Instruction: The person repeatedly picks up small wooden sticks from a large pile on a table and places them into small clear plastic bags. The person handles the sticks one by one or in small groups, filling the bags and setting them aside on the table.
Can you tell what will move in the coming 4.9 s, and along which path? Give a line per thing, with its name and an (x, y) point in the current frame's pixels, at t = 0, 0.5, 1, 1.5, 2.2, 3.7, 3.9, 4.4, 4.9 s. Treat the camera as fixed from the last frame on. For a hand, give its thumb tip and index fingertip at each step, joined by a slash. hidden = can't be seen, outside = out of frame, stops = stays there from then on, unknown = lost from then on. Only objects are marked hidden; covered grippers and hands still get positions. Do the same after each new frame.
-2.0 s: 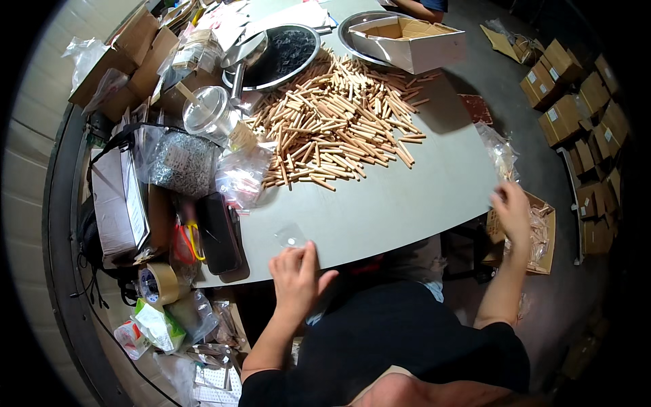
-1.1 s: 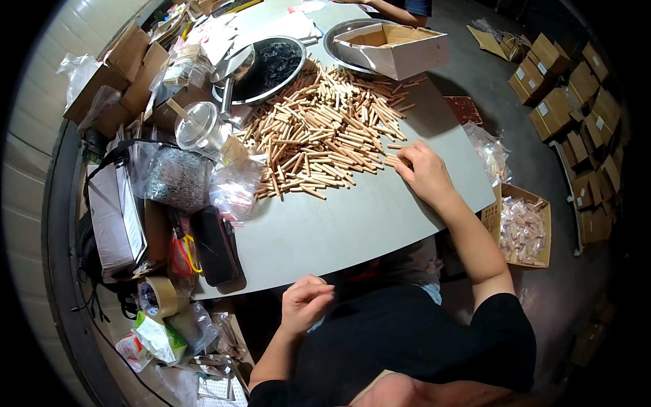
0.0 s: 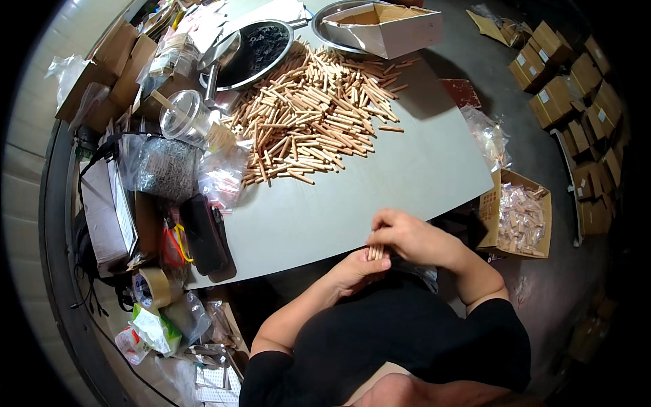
small clear zip bag: (375, 260) (366, 258) (366, 256) (518, 206) hidden hidden hidden hidden hidden
small clear zip bag: hidden hidden hidden hidden (278, 217) (331, 283) (353, 280) (358, 271) (363, 264)
small bunch of wooden sticks: (375, 251) (367, 256) (366, 257) (518, 206) hidden hidden hidden hidden hidden
small bunch of wooden sticks: hidden hidden hidden hidden hidden (382, 209) (377, 211) (356, 214) (361, 262)
left hand: (388, 264)/(386, 259) (378, 268)/(376, 246) (358, 253)/(357, 253) (268, 210)/(235, 192) (309, 260)/(294, 231) (342, 293)/(340, 285) (368, 293)/(365, 283) (377, 278)/(369, 275) (375, 272)/(382, 257)
right hand: (386, 247)/(371, 242) (379, 266)/(379, 259) (376, 260)/(380, 254) (519, 217)/(525, 215) (321, 158)/(313, 127) (387, 215)/(391, 204) (385, 219)/(386, 207) (372, 216)/(365, 206) (373, 265)/(354, 260)

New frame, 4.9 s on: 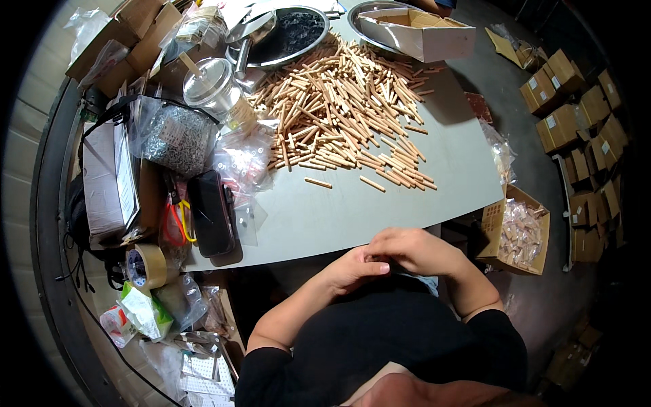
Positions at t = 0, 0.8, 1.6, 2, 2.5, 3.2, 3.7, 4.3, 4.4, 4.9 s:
small clear zip bag: (247, 230) (247, 230) (306, 229) (327, 255) (346, 271) (379, 258) (381, 262) (381, 266) (381, 267) (372, 256)
small bunch of wooden sticks: hidden hidden (397, 178) (381, 192) (388, 199) (389, 226) (379, 257) (382, 258) (380, 257) (371, 256)
left hand: (387, 268)/(393, 255) (363, 263)/(359, 262) (327, 255)/(319, 229) (330, 263)/(331, 257) (348, 280)/(350, 275) (392, 264)/(387, 261) (396, 274)/(393, 261) (396, 281)/(391, 268) (400, 283)/(399, 264) (383, 267)/(380, 245)
right hand: (387, 261)/(369, 254) (372, 264)/(378, 258) (443, 208)/(446, 199) (391, 203)/(392, 188) (389, 214)/(394, 189) (400, 225)/(389, 215) (392, 254)/(386, 246) (399, 251)/(392, 244) (388, 268)/(379, 260) (387, 266)/(389, 260)

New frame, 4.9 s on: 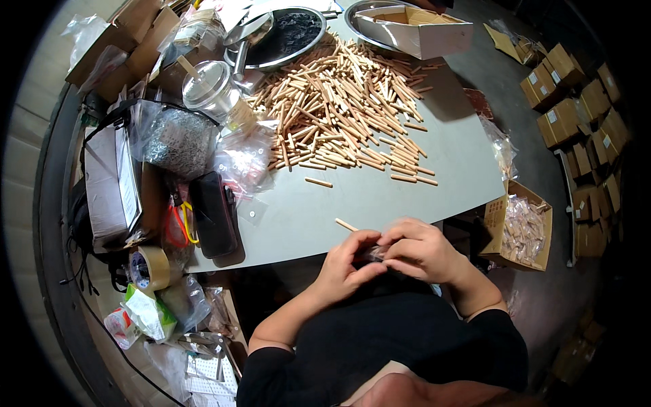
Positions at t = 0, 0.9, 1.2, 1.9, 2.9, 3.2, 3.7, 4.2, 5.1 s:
small clear zip bag: (372, 254) (523, 221) hidden hidden hidden hidden hidden hidden hidden
small clear zip bag: (252, 212) (253, 209) (290, 220) (326, 265) (385, 257) (374, 255) (374, 261) (368, 266) (439, 224)
small bunch of wooden sticks: (372, 254) (523, 221) hidden hidden hidden hidden hidden hidden hidden
small bunch of wooden sticks: hidden hidden (408, 177) (409, 189) (378, 242) (369, 253) (372, 260) (367, 266) (437, 224)
left hand: (384, 265)/(381, 243) (291, 235)/(266, 213) (316, 254)/(297, 232) (334, 270)/(329, 268) (391, 255)/(394, 255) (390, 259)/(395, 251) (394, 269)/(387, 264) (383, 282)/(390, 258) (359, 232)/(354, 218)
right hand: (388, 264)/(390, 258) (518, 227)/(525, 229) (408, 225)/(411, 214) (415, 193)/(415, 187) (392, 239)/(382, 232) (387, 252)/(371, 248) (394, 260)/(378, 254) (381, 275)/(377, 265) (452, 231)/(460, 232)

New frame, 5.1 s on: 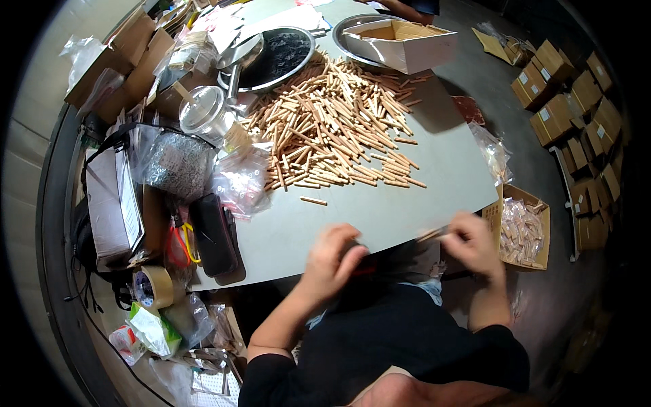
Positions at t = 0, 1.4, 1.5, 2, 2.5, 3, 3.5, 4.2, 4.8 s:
small clear zip bag: hidden (295, 233) (296, 233) (302, 243) (313, 257) (312, 276) (330, 285) (340, 291) (361, 282)
small bunch of wooden sticks: hidden hidden hidden hidden hidden (400, 181) (400, 181) (400, 190) (403, 203)
single wooden stick: (313, 200) (405, 214) (406, 215) (417, 223) (454, 182) (465, 168) hidden hidden hidden
left hand: (355, 247)/(350, 234) (325, 269)/(305, 243) (325, 270)/(306, 243) (320, 271)/(314, 251) (316, 271)/(320, 266) (316, 277)/(310, 280) (331, 289)/(330, 282) (357, 300)/(347, 292) (377, 292)/(367, 288)
right hand: (448, 241)/(455, 241) (407, 217)/(399, 226) (409, 218)/(402, 227) (420, 224)/(406, 227) (452, 178)/(450, 176) (464, 174)/(462, 167) (425, 190)/(426, 174) (410, 197)/(410, 190) (416, 211)/(407, 193)

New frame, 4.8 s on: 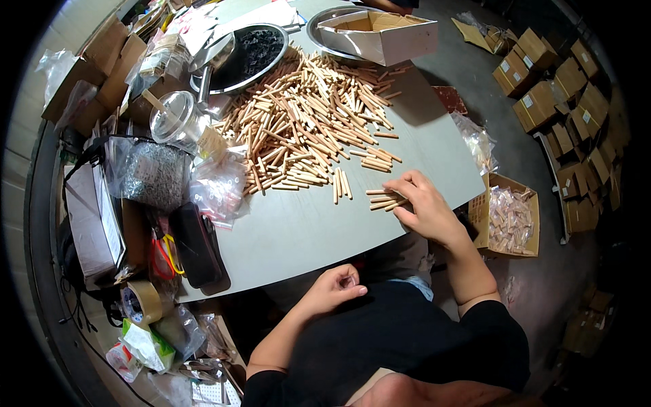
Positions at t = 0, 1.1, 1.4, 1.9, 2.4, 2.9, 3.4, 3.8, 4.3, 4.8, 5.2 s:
small clear zip bag: (348, 282) (369, 272) (363, 260) (366, 273) (460, 218) hidden hidden hidden hidden hidden hidden
small clear zip bag: hidden hidden hidden hidden hidden hidden (299, 254) (307, 262) (318, 291) (361, 276) (369, 267)
small bunch of wooden sticks: (386, 199) (368, 271) (365, 262) (421, 238) (460, 218) hidden hidden hidden hidden hidden hidden
small bunch of wooden sticks: (376, 163) (376, 163) (376, 163) (376, 163) (376, 163) (376, 163) (377, 185) (377, 203) (374, 208) (371, 230) (364, 261)
left hand: (366, 291)/(355, 287) (388, 279)/(395, 265) (375, 273)/(371, 255) (364, 276)/(364, 272) (277, 217)/(237, 191) (325, 274)/(297, 239) (315, 277)/(307, 253) (311, 280)/(317, 272) (325, 293)/(322, 290) (372, 281)/(366, 280) (380, 271)/(383, 265)
right hand: (400, 207)/(389, 189) (385, 278)/(372, 270) (379, 274)/(381, 266) (374, 277)/(376, 271) (468, 219)/(474, 222) (413, 187)/(417, 155) (362, 215)/(354, 178) (388, 215)/(393, 188) (384, 218)/(383, 202) (383, 228)/(372, 219) (378, 262)/(362, 256)

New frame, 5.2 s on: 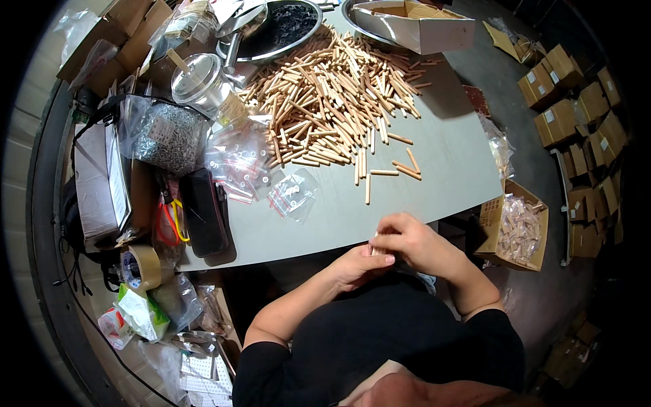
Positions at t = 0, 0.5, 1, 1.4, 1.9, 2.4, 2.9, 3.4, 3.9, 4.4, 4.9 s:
small clear zip bag: (378, 254) (375, 256) (387, 256) (516, 227) hidden hidden hidden hidden hidden hidden hidden
small clear zip bag: hidden hidden hidden hidden (333, 224) (321, 248) (344, 277) (377, 255) (376, 260) (378, 252) (427, 235)
small bunch of wooden sticks: (377, 247) (375, 256) (388, 256) (517, 227) hidden hidden hidden hidden hidden hidden hidden
small bunch of wooden sticks: (404, 168) (404, 168) (404, 168) (404, 168) (396, 166) (385, 174) (401, 195) (383, 235) (375, 259) (378, 254) (427, 235)
left hand: (390, 261)/(392, 254) (389, 267)/(386, 239) (379, 259)/(376, 255) (324, 229)/(296, 199) (329, 253)/(334, 232) (311, 257)/(320, 244) (351, 285)/(337, 286) (386, 263)/(384, 259) (392, 271)/(400, 253) (371, 254)/(370, 249) (366, 237)/(357, 214)
right hand: (390, 250)/(375, 242) (388, 263)/(390, 257) (395, 263)/(403, 256) (509, 234)/(515, 233) (408, 173)/(407, 162) (393, 183)/(393, 166) (414, 193)/(408, 182) (396, 231)/(382, 224) (391, 264)/(377, 254) (385, 259)/(386, 251) (440, 242)/(448, 238)

